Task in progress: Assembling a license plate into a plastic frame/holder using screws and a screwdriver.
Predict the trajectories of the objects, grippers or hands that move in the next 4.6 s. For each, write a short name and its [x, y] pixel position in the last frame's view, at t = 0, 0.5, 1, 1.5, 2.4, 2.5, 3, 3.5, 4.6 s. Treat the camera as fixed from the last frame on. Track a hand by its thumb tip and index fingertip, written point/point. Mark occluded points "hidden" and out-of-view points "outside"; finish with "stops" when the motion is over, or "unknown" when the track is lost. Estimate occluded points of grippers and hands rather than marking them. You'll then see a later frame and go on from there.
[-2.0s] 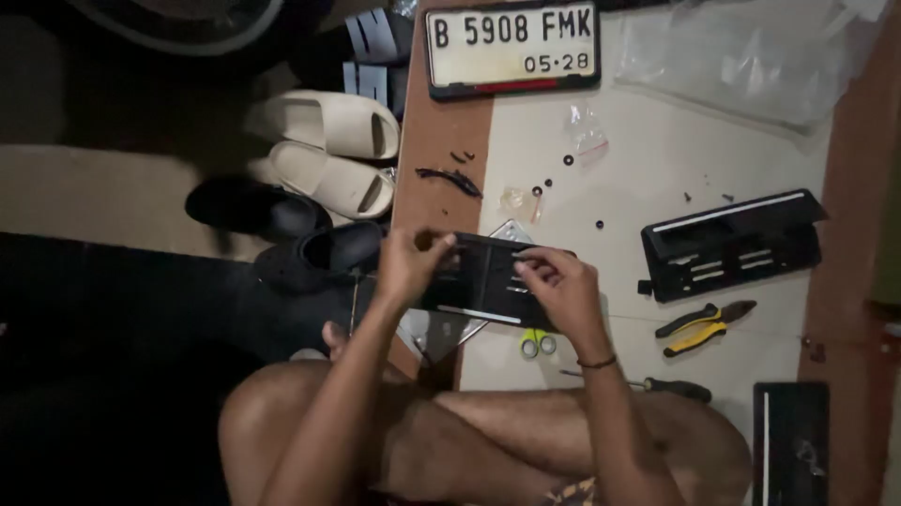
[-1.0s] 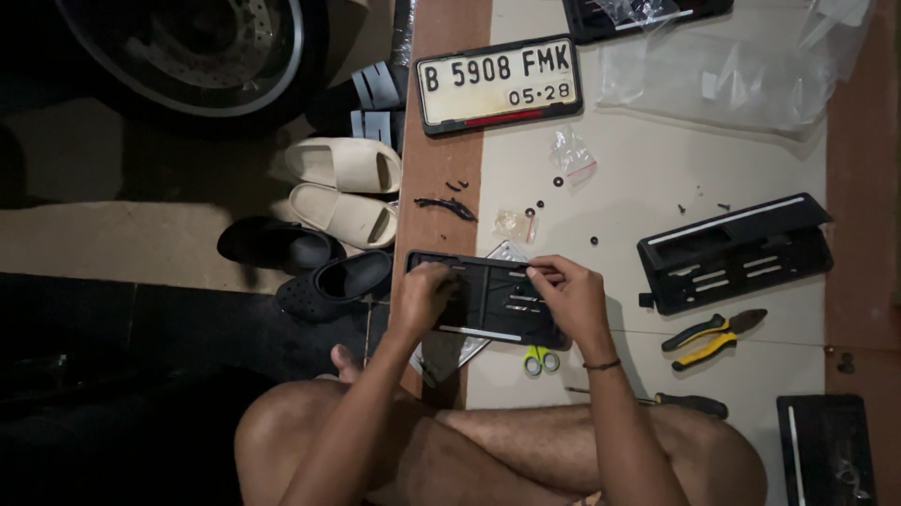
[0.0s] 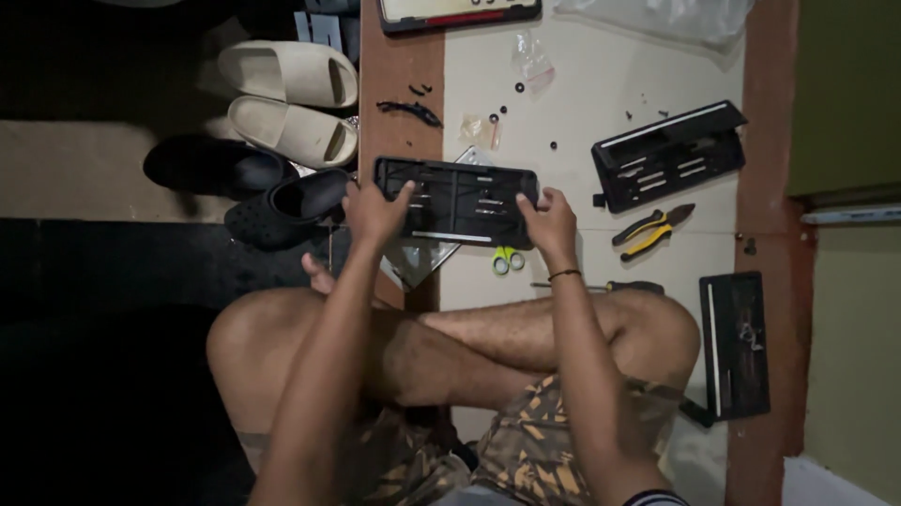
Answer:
black plastic license plate holder: [455, 202] [471, 193] [478, 196] [483, 192] [448, 185] [439, 181] [419, 171] [428, 171] [409, 154]
black rubber washer: [493, 118] [493, 118] [493, 118] [493, 118] [493, 118] [493, 118] [493, 118] hidden [520, 124]
left hand: [411, 187]/[370, 175] [435, 176]/[381, 171] [440, 175]/[387, 170] [444, 172]/[390, 159] [439, 176]/[388, 159] [422, 170]/[381, 153] [349, 168]/[383, 128] [372, 164]/[427, 151] [322, 166]/[396, 125]
right hand: [520, 198]/[546, 191] [513, 184]/[554, 171] [519, 189]/[551, 187] [525, 185]/[544, 179] [486, 202]/[507, 208] [477, 206]/[507, 226] [415, 267]/[414, 209] [373, 310]/[390, 229] [525, 127]/[530, 122]

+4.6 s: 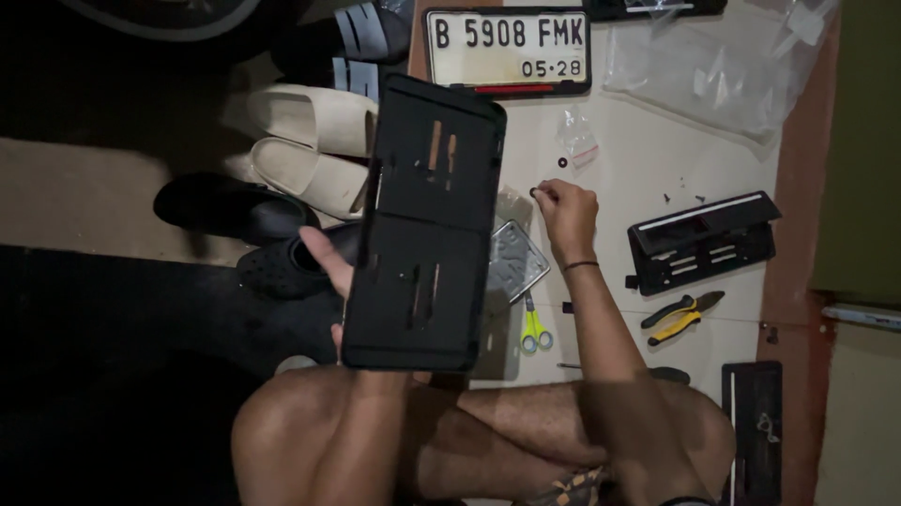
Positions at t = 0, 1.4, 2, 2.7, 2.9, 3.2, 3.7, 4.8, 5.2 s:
black plastic license plate holder: [425, 225] [486, 257] [491, 261] [498, 266] [497, 266] [497, 266] [460, 235] [464, 231] [473, 238]
black rubber washer: [535, 193] [543, 218] [558, 216] [525, 209] [524, 209] hidden hidden hidden hidden
black rubber washer: [563, 163] hidden hidden hidden hidden hidden hidden [582, 188] [495, 294]
left hand: [326, 230]/[414, 196] [382, 228]/[489, 213] [387, 228]/[501, 220] [390, 230]/[502, 225] [389, 231]/[496, 228] [388, 229]/[504, 223] [335, 220]/[440, 199] [350, 218]/[461, 194] [364, 214]/[474, 189]
right hand: [536, 191]/[541, 186] [544, 232]/[551, 206] [568, 218]/[570, 199] [531, 225]/[528, 208] [531, 228]/[528, 207] [532, 231]/[531, 215] [621, 163]/[624, 151] [590, 190]/[593, 173] [505, 308]/[503, 275]

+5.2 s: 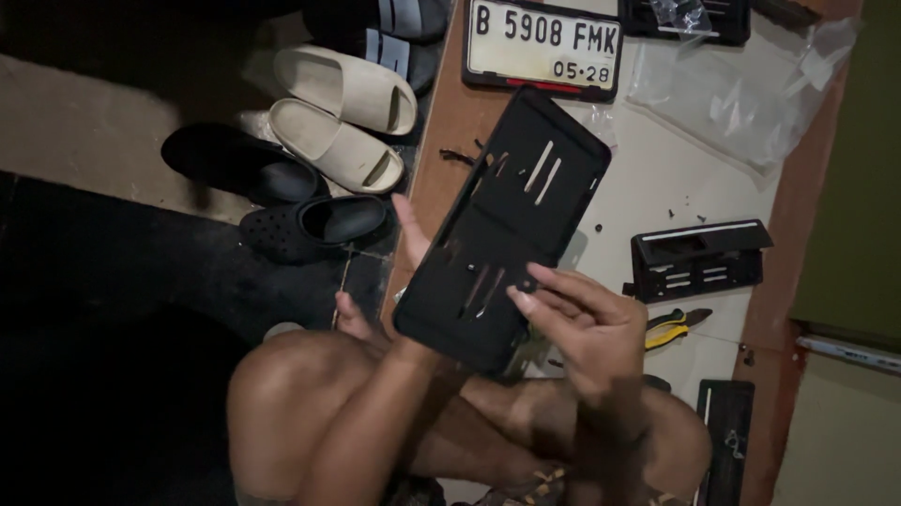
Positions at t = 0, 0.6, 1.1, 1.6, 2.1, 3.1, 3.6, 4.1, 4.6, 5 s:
black plastic license plate holder: [503, 231] [510, 231] [516, 242] [518, 243] [515, 238] [512, 237] [520, 242] [526, 237] [511, 246] [509, 242]
black rubber washer: [525, 287] [514, 277] [496, 283] [494, 285] hidden hidden hidden hidden hidden hidden
left hand: [395, 192]/[512, 181] [398, 194]/[518, 184] [411, 204]/[516, 227] [414, 201]/[525, 202] [408, 201]/[521, 205] [396, 200]/[511, 206] [402, 202]/[504, 213] [415, 204]/[519, 201] [421, 207]/[521, 209] [425, 219]/[514, 219]
right hand: [529, 303]/[531, 270] [513, 286]/[523, 261] [498, 296]/[500, 272] [488, 299]/[494, 270] [485, 300]/[491, 251] [485, 294]/[492, 272] [480, 297]/[488, 273] [544, 289]/[562, 246] [534, 296]/[549, 254] [535, 294]/[567, 263]

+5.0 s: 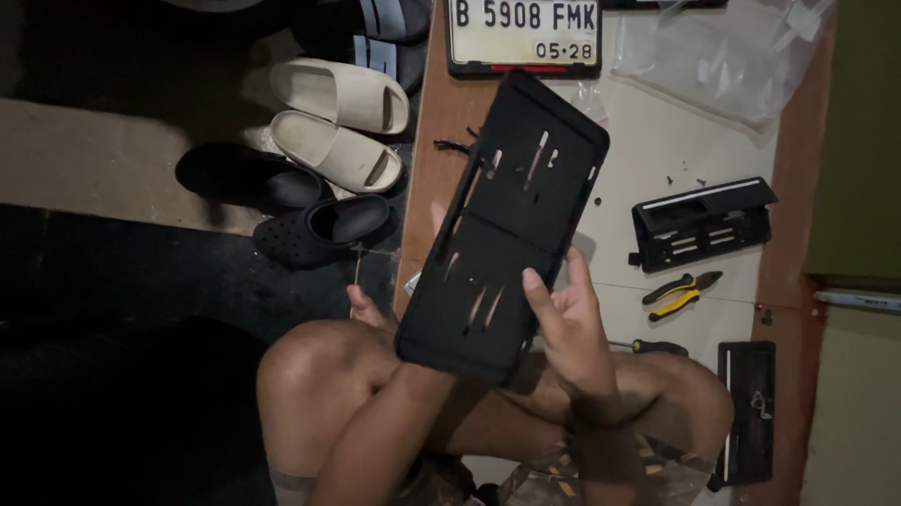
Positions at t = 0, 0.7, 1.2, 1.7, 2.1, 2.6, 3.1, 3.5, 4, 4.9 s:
black plastic license plate holder: [503, 229] [469, 234] [491, 241] [517, 224] [515, 223] [514, 225] [517, 226] [520, 227] [521, 224] [546, 264]
small black nut: [597, 201] [597, 201] [600, 226] [490, 264] [479, 268] [480, 268] [477, 275] [483, 273] [482, 272] hidden
left hand: [420, 215]/[504, 206] [431, 233]/[488, 232] [426, 231]/[491, 222] [432, 230]/[503, 218] [430, 194]/[522, 182] [431, 196]/[515, 189] [435, 196]/[532, 188] [439, 200]/[522, 201] [440, 200]/[534, 197] [459, 224]/[562, 226]
right hand: [533, 276]/[562, 244] [620, 208]/[622, 200] [607, 213]/[605, 212] [503, 271]/[505, 255] [496, 272]/[497, 258] [495, 278]/[493, 260] [493, 284]/[493, 266] [500, 284]/[494, 266] [489, 279]/[501, 264] [604, 306]/[613, 256]

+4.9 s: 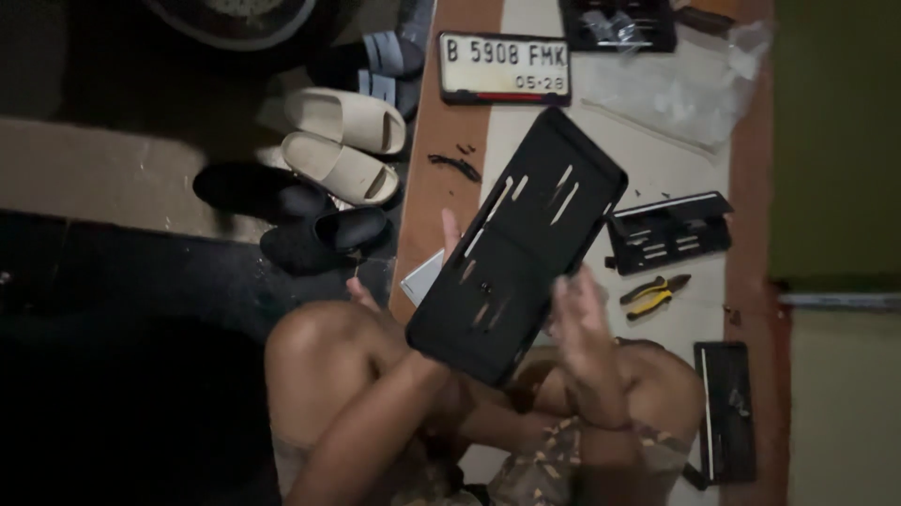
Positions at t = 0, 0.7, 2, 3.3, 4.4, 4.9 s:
black plastic license plate holder: [517, 247] [509, 357] [490, 302] [464, 283] stops
left hand: [441, 216]/[528, 213] [428, 324]/[510, 323] [471, 330]/[460, 258] [463, 303]/[445, 255] stops
right hand: [570, 287]/[578, 246] [538, 391]/[544, 345] [533, 344]/[584, 289] [484, 350]/[487, 335] [473, 339]/[494, 332] [469, 351]/[500, 343]

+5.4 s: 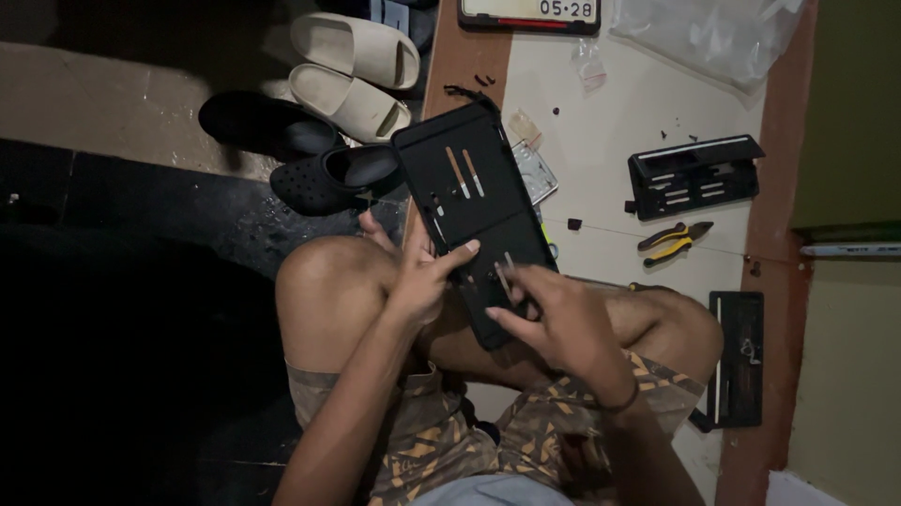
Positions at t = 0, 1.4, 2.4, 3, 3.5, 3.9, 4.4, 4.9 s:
right hand: [497, 311]/[503, 260] [489, 283]/[502, 274] [488, 271]/[509, 276] [481, 282]/[506, 284] [481, 276]/[496, 274] [478, 282]/[500, 284] [478, 280]/[486, 271] [478, 269]/[489, 273]

